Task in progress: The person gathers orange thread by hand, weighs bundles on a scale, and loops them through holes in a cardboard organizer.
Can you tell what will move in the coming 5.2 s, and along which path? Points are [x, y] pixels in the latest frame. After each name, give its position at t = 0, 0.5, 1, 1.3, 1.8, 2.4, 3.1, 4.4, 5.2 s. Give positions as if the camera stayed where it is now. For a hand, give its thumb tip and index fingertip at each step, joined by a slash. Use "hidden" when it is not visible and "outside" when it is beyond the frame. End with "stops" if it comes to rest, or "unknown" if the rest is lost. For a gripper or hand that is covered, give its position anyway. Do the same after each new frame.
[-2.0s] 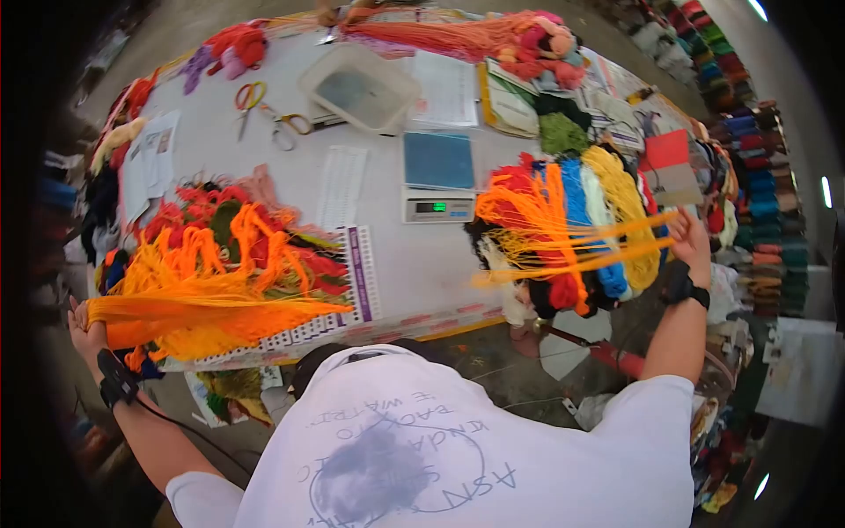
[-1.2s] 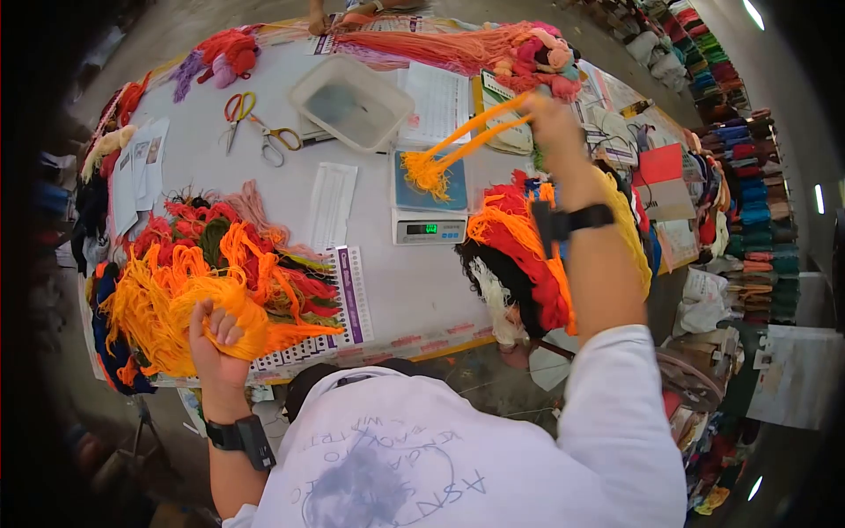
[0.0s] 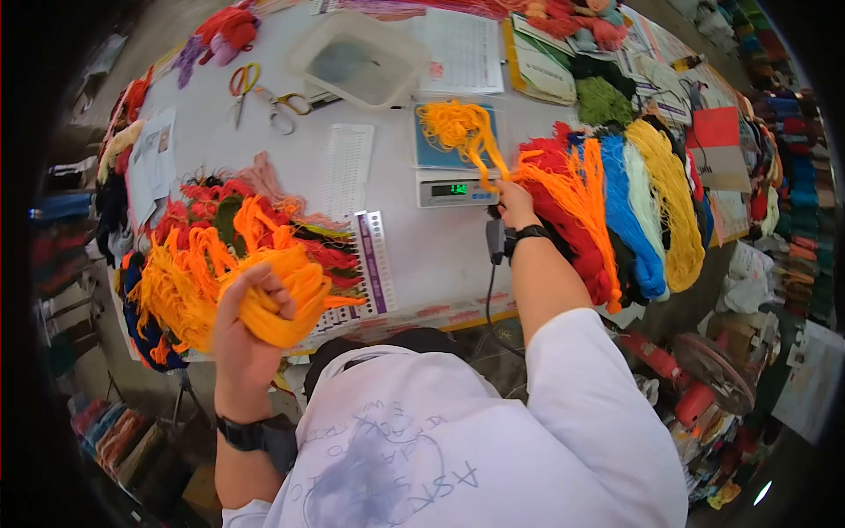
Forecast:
large orange thread hank: [284, 293] [239, 323] [218, 375] [220, 387] [206, 392] [214, 373] [213, 397] [215, 412] [204, 381]
small orange thread bundle: [462, 132] [329, 247] [282, 339] [285, 349] [271, 375] [273, 352] [405, 296] hidden hidden
left hand: [242, 274]/[266, 265] [241, 289]/[284, 253] [226, 358]/[267, 325] [223, 365]/[261, 335] [212, 382]/[241, 354] [213, 356]/[251, 331] [172, 360]/[181, 341] [165, 411]/[223, 328] [246, 408]/[221, 330]
right hand: [498, 180]/[499, 178] [285, 314]/[284, 309] [267, 366]/[272, 361] [276, 377]/[280, 371] [274, 402]/[270, 393] [263, 376]/[268, 365] [443, 197]/[387, 186] [265, 400]/[239, 383] [266, 399]/[272, 391]

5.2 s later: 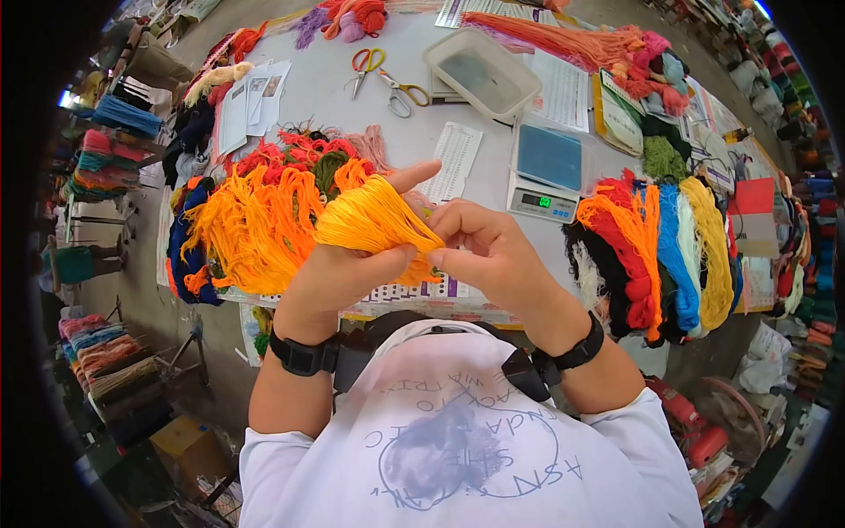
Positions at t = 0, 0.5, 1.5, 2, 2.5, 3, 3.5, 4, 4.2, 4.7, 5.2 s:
large orange thread hank: [370, 222] [365, 203] [267, 260] [302, 226] [357, 213] [396, 199] [426, 204] [411, 194] [413, 195] [374, 215] [359, 239]
small orange thread bundle: hidden [435, 216] [607, 274] [684, 181] [566, 135] [557, 157] [559, 160] [561, 156] [539, 149] [451, 207] [467, 243]
left hand: [412, 255]/[431, 174] [381, 246]/[424, 156] [120, 239]/[119, 233] [233, 167]/[236, 164] [341, 204]/[351, 205] [388, 178]/[400, 181] [393, 184]/[413, 189] [413, 183]/[433, 188] [474, 195]/[493, 201] [444, 219]/[459, 183] [400, 243]/[457, 225]
right hand: [433, 256]/[439, 253] [433, 232]/[429, 228] [718, 270]/[719, 276] [768, 138]/[758, 135] [618, 122]/[616, 128] [596, 210]/[588, 213] [592, 196]/[585, 203] [592, 184]/[589, 188] [509, 181]/[506, 181] [467, 232]/[454, 237] [499, 228]/[488, 237]

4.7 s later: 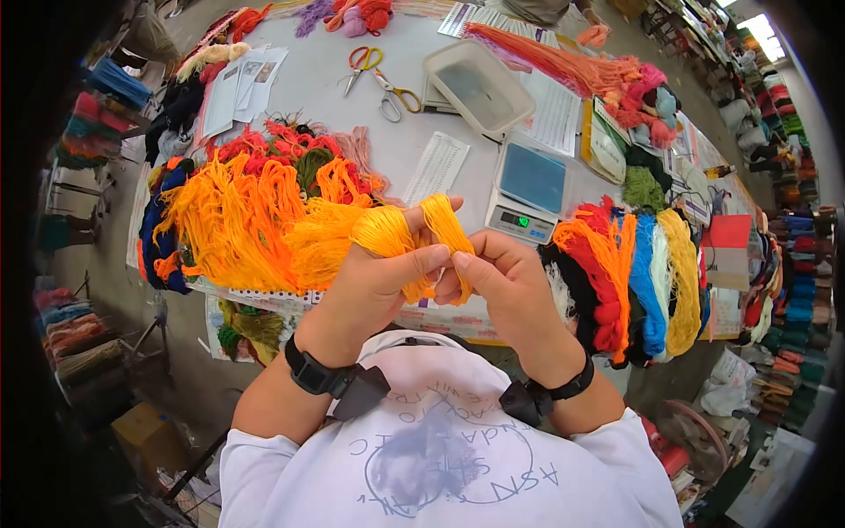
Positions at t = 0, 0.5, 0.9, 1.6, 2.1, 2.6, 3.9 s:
large orange thread hank: [370, 231] [354, 255] [350, 285] [348, 285] [386, 263] [377, 236] [243, 248]
small orange thread bundle: [449, 231] [462, 269] [478, 222] hidden hidden hidden hidden
small orange thread bundle: hidden hidden hidden hidden hidden [446, 233] [633, 297]
left hand: [444, 244]/[458, 206] [398, 265]/[454, 250] [343, 225]/[382, 190] [306, 213]/[373, 204] [389, 227]/[469, 229] [403, 269]/[429, 220] [121, 209]/[121, 195]
right hand: [462, 258]/[448, 261] [496, 257]/[484, 265] [525, 173]/[495, 172] [431, 250]/[439, 241] [427, 291]/[434, 278] [462, 250]/[455, 245] [732, 274]/[727, 274]

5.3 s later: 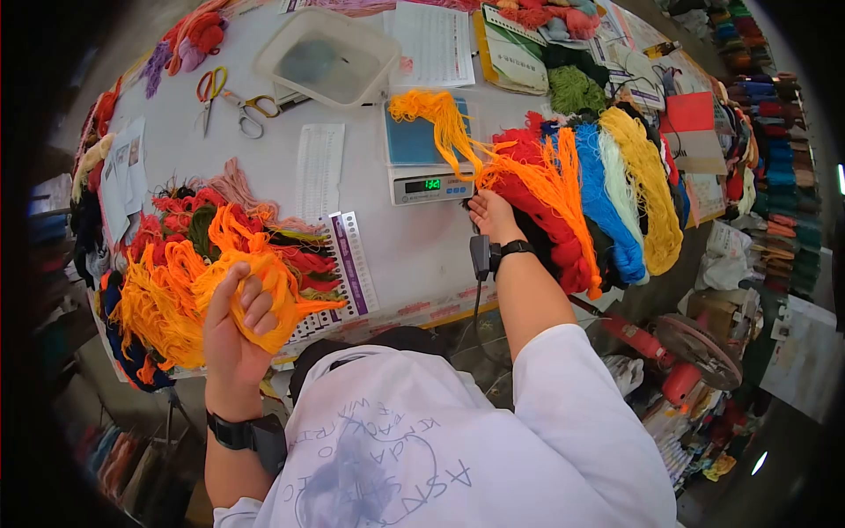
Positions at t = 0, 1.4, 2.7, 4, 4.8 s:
large orange thread hank: [257, 293] [205, 360] [209, 417] [202, 438] [205, 388]
small orange thread bundle: [438, 124] [276, 349] [260, 398] [206, 421] hidden
left hand: [231, 273]/[241, 269] [231, 356]/[252, 312] [254, 438]/[229, 351] [151, 413]/[181, 374] [242, 407]/[240, 356]
right hand: [481, 190]/[476, 192] [286, 381]/[291, 369] [295, 415]/[289, 408] [258, 405]/[255, 391] [265, 391]/[266, 384]

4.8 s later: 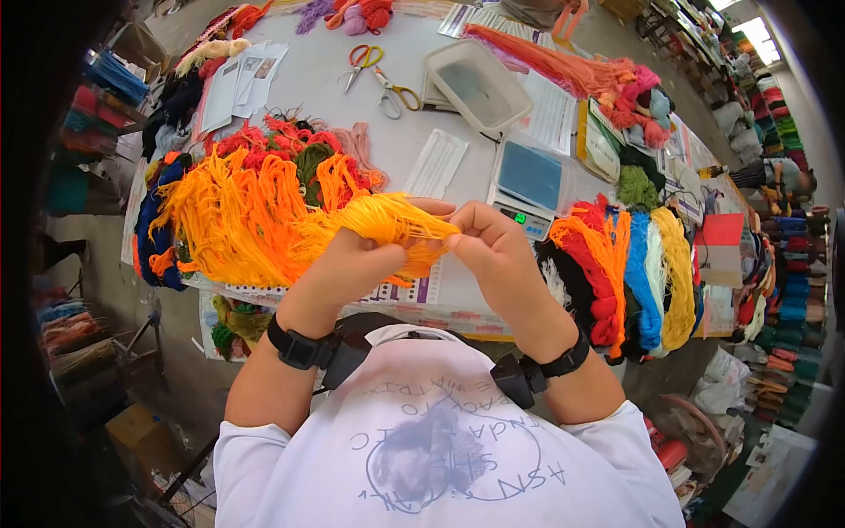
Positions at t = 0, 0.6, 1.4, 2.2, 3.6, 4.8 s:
large orange thread hank: [370, 222] [377, 208] [367, 201] [318, 227] [332, 195] [418, 197]
small orange thread bundle: hidden hidden [427, 204] [567, 261] [542, 143] [527, 172]
left hand: [402, 254]/[441, 207] [417, 232]/[431, 177] [380, 231]/[419, 165] [138, 203]/[142, 220] [314, 175]/[329, 170] [387, 181]/[398, 182]
right hand: [446, 243]/[446, 241] [429, 247]/[438, 231] [440, 225]/[434, 224] [669, 249]/[665, 249] [596, 140]/[593, 145] [551, 221]/[552, 220]

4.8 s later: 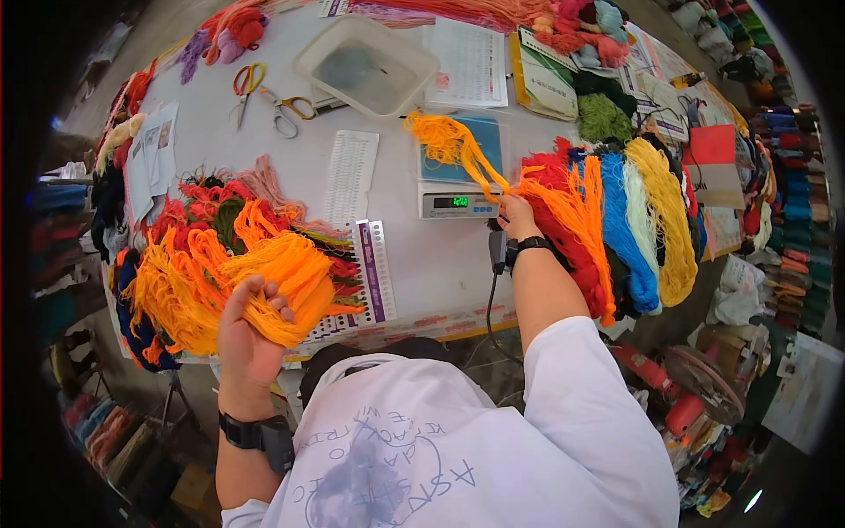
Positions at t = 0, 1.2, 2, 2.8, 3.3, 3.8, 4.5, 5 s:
large orange thread hank: [284, 284] [210, 391] [204, 394] [194, 379] [206, 396] [194, 415] [205, 417] [194, 403]
small orange thread bundle: [456, 145] [277, 366] [267, 362] [243, 374] [338, 277] [191, 380] hidden hidden
left hand: [245, 285]/[256, 280] [216, 379]/[253, 344] [212, 387]/[243, 354] [193, 373]/[222, 335] [189, 367]/[200, 348] [159, 382]/[151, 388] [153, 370]/[156, 374] [185, 402]/[228, 346]
right hand: [498, 195]/[501, 192] [265, 386]/[271, 379] [256, 383]/[264, 369] [246, 397]/[245, 386] [385, 166]/[352, 161] [192, 365]/[212, 369] [253, 372]/[264, 358] [265, 401]/[267, 388]

